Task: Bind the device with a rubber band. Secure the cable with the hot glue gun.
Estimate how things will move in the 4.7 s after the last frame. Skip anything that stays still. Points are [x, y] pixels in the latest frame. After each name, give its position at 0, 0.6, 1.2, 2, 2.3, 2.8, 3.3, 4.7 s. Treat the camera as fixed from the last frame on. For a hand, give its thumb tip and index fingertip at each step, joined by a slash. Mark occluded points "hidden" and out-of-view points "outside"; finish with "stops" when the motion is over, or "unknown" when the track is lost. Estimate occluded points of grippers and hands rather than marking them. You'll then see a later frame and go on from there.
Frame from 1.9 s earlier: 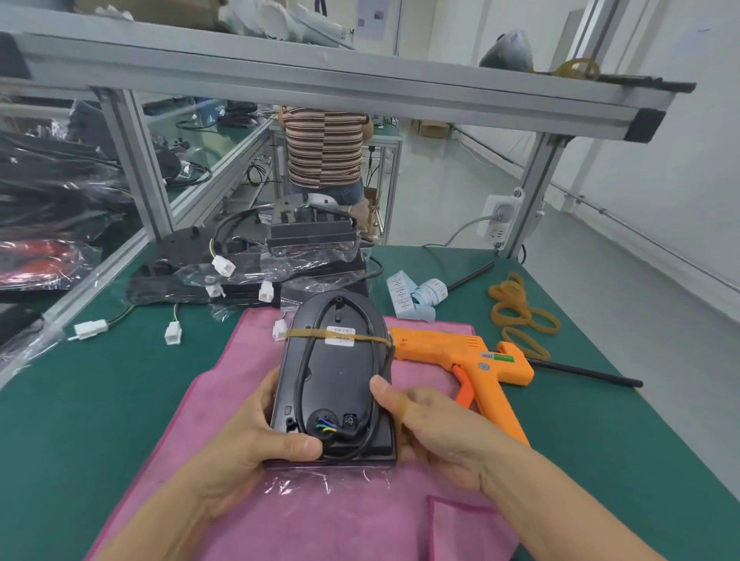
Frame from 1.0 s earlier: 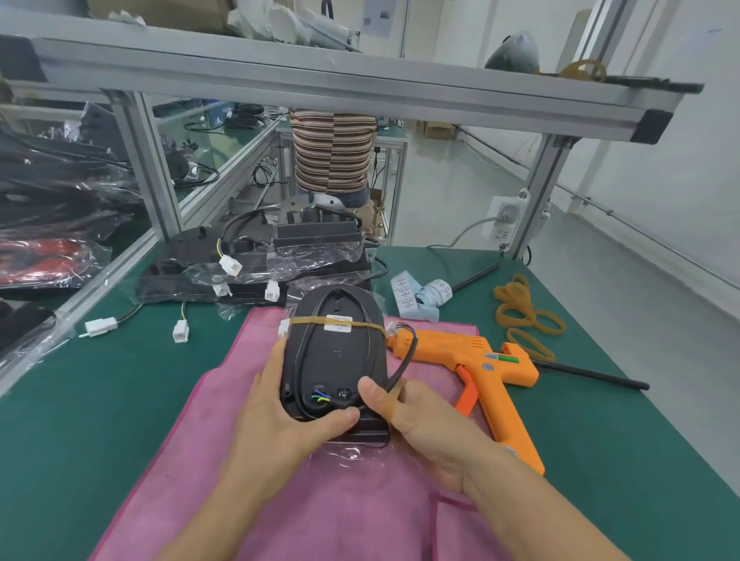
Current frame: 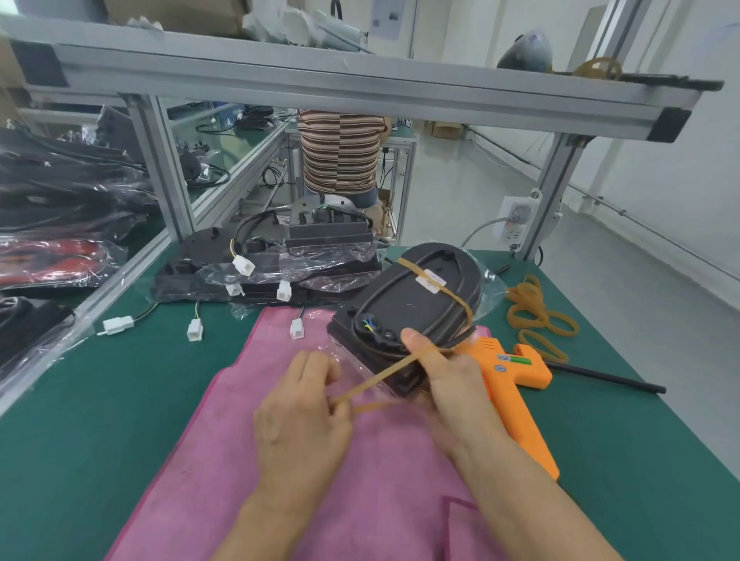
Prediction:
black arch-shaped device with cable: [407, 316] [395, 367] [384, 381] [349, 391] [362, 387] [347, 417] [359, 422] [368, 413]
tan rubber band: [376, 382] [371, 384] [386, 380] [359, 382] [368, 371] [356, 422] stops
orange hot glue gun: [499, 370] [499, 370] [499, 370] [499, 370] [499, 370] [499, 370] [495, 371] [513, 323]
left hand: [336, 403]/[337, 388] [290, 391]/[300, 400] [324, 417]/[326, 412] [337, 379]/[342, 379] [350, 373]/[366, 383] [341, 397]/[335, 404] [344, 387]/[327, 402] [379, 469]/[334, 373]
right hand: [396, 333]/[392, 332] [431, 389]/[423, 386] [416, 403]/[398, 390] [395, 351]/[419, 411] [405, 369]/[432, 414] [411, 513]/[404, 418] [493, 394]/[500, 382] [508, 368]/[476, 340]

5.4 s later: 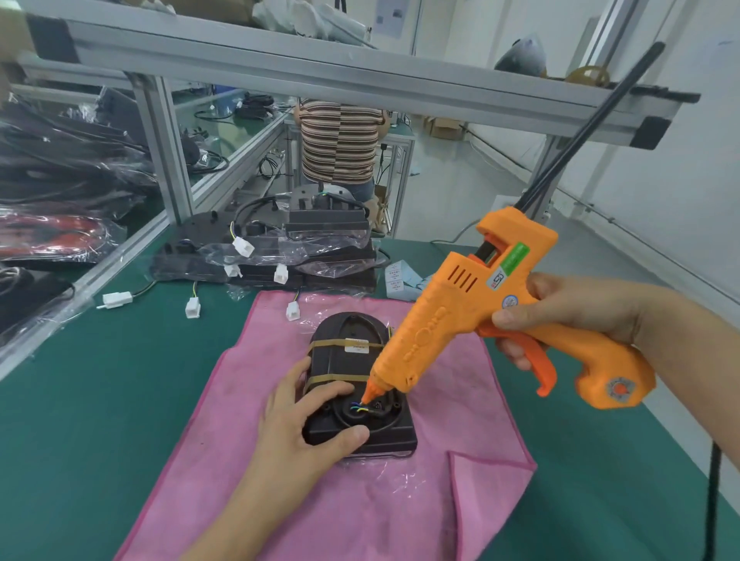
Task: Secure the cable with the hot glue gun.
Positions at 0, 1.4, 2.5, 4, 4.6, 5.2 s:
orange hot glue gun: [480, 298] [462, 290] [456, 289] [474, 295] [460, 292] [469, 297]
right hand: [492, 332]/[480, 331] [475, 319]/[469, 322] [474, 318]/[471, 311] [486, 335]/[487, 318] [469, 323]/[470, 302] [483, 326]/[468, 326]

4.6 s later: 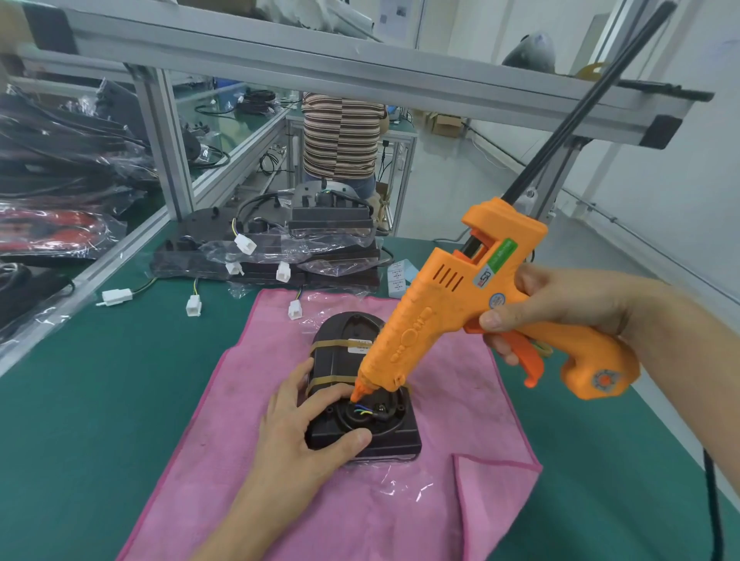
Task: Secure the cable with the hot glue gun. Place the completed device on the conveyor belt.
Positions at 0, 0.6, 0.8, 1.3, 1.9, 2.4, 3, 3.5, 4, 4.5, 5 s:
black arch-shaped device with cable: [358, 385] [358, 384] [358, 384] [362, 384] [365, 385] [365, 385] [332, 359] [33, 271] outside outside outside
orange hot glue gun: [468, 294] [478, 301] [487, 304] [511, 311] [479, 323] [466, 331] [479, 329] stops
pink cloth: [347, 486] [347, 486] [347, 486] [347, 486] [286, 427] [324, 319] stops
left hand: [367, 440]/[363, 390] [367, 441]/[363, 392] [368, 443]/[361, 391] [370, 445]/[359, 393] [418, 505]/[405, 501] [361, 396]/[356, 383] [322, 357]/[293, 320] [7, 263]/outside outside outside [57, 212]/[41, 186]
right hand: [477, 325]/[477, 303] [492, 329]/[476, 328] [501, 332]/[483, 336] [501, 315]/[485, 337] [461, 319]/[457, 350] [423, 322]/[456, 352] [352, 356]/[350, 332] [71, 248]/[115, 221] outside outside [104, 210]/[116, 210]

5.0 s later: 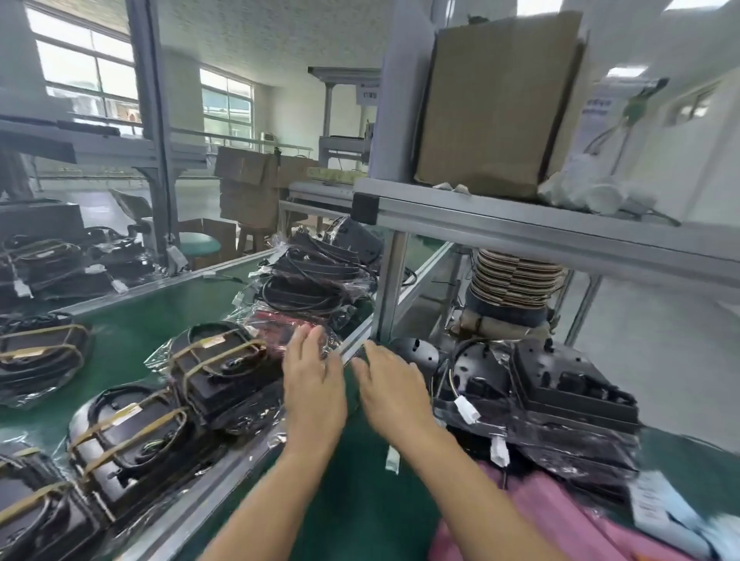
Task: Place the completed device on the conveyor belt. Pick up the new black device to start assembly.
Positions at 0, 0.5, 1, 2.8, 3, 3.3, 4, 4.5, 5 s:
black arch-shaped device with cable: [572, 391] [543, 390] [569, 405] outside outside outside outside stops
pale blue label strip roll: [676, 515] [676, 515] [676, 515] [676, 515] [676, 515] [676, 515] [665, 496] outside outside
pink cloth: [555, 520] [555, 520] [555, 520] outside outside stops
left hand: [329, 350]/[323, 323] [533, 366]/[517, 375] [556, 381]/[532, 375] outside outside outside [704, 558]/outside outside outside
right hand: [360, 353]/[361, 347] [580, 375]/[582, 355] [610, 375]/[603, 402] outside outside outside [656, 500]/[666, 504] outside outside

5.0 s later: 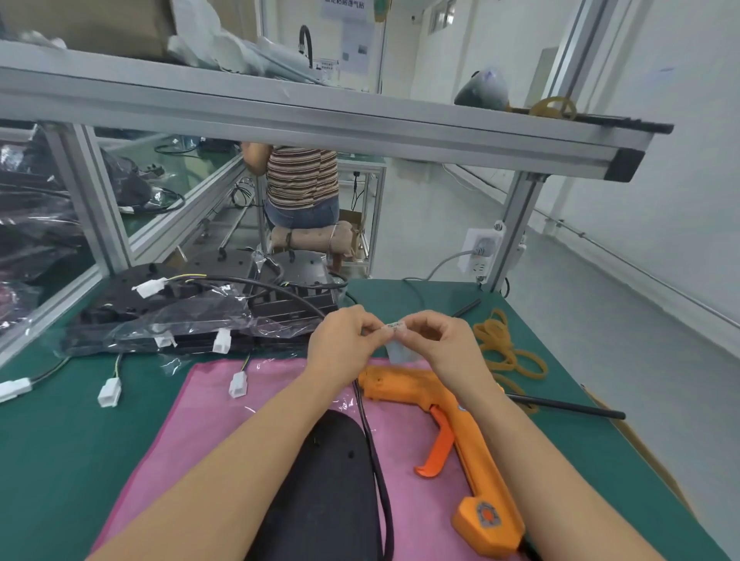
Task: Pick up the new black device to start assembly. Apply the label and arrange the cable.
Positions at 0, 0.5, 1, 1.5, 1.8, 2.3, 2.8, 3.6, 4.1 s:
black arch-shaped device with cable: [324, 500] [324, 500] [324, 500] [324, 500] [324, 500] [324, 500] [321, 520] stops
pale blue label strip roll: [401, 345] [398, 352] [399, 357] [402, 358] [385, 344] stops
small white label sticker: [394, 329] [408, 334] [411, 336] [418, 331] [353, 423] [312, 467] [312, 468] [329, 435] [329, 435]
left hand: [392, 324]/[387, 334] [390, 351]/[377, 354] [391, 359]/[370, 366] [391, 368]/[373, 368] [321, 337]/[340, 299] [259, 454]/[293, 457] [284, 457]/[309, 463] [278, 321]/[287, 316] [243, 393]/[242, 416]
right hand: [393, 331]/[394, 329] [414, 328]/[413, 326] [416, 337]/[415, 349] [423, 328]/[421, 337] [350, 410]/[365, 427] [303, 453]/[320, 471] [331, 420]/[355, 397] [361, 436]/[358, 449] [373, 493]/[364, 527]

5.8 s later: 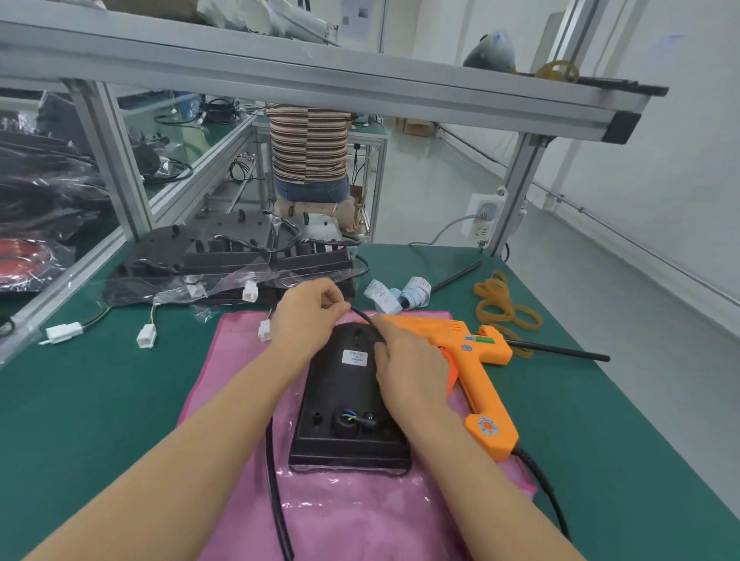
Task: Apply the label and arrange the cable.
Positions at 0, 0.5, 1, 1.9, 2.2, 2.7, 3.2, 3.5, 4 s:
black arch-shaped device with cable: [350, 396] [353, 397] [353, 398] [366, 405] [367, 412] [366, 413] [357, 405] [352, 396] [353, 394]
left hand: [346, 306]/[344, 310] [300, 339]/[329, 331] [295, 348]/[310, 343] [321, 379]/[316, 375] [335, 380]/[322, 368] [357, 407]/[352, 420] [345, 450]/[349, 429] [359, 461]/[388, 432] [354, 460]/[376, 432]
right hand: [384, 333]/[374, 311] [375, 341]/[383, 331] outside/[299, 547] [396, 471]/[383, 442] [398, 402]/[391, 417] [409, 406]/[407, 412] [392, 408]/[406, 432] [397, 398]/[406, 421] [396, 386]/[388, 393]

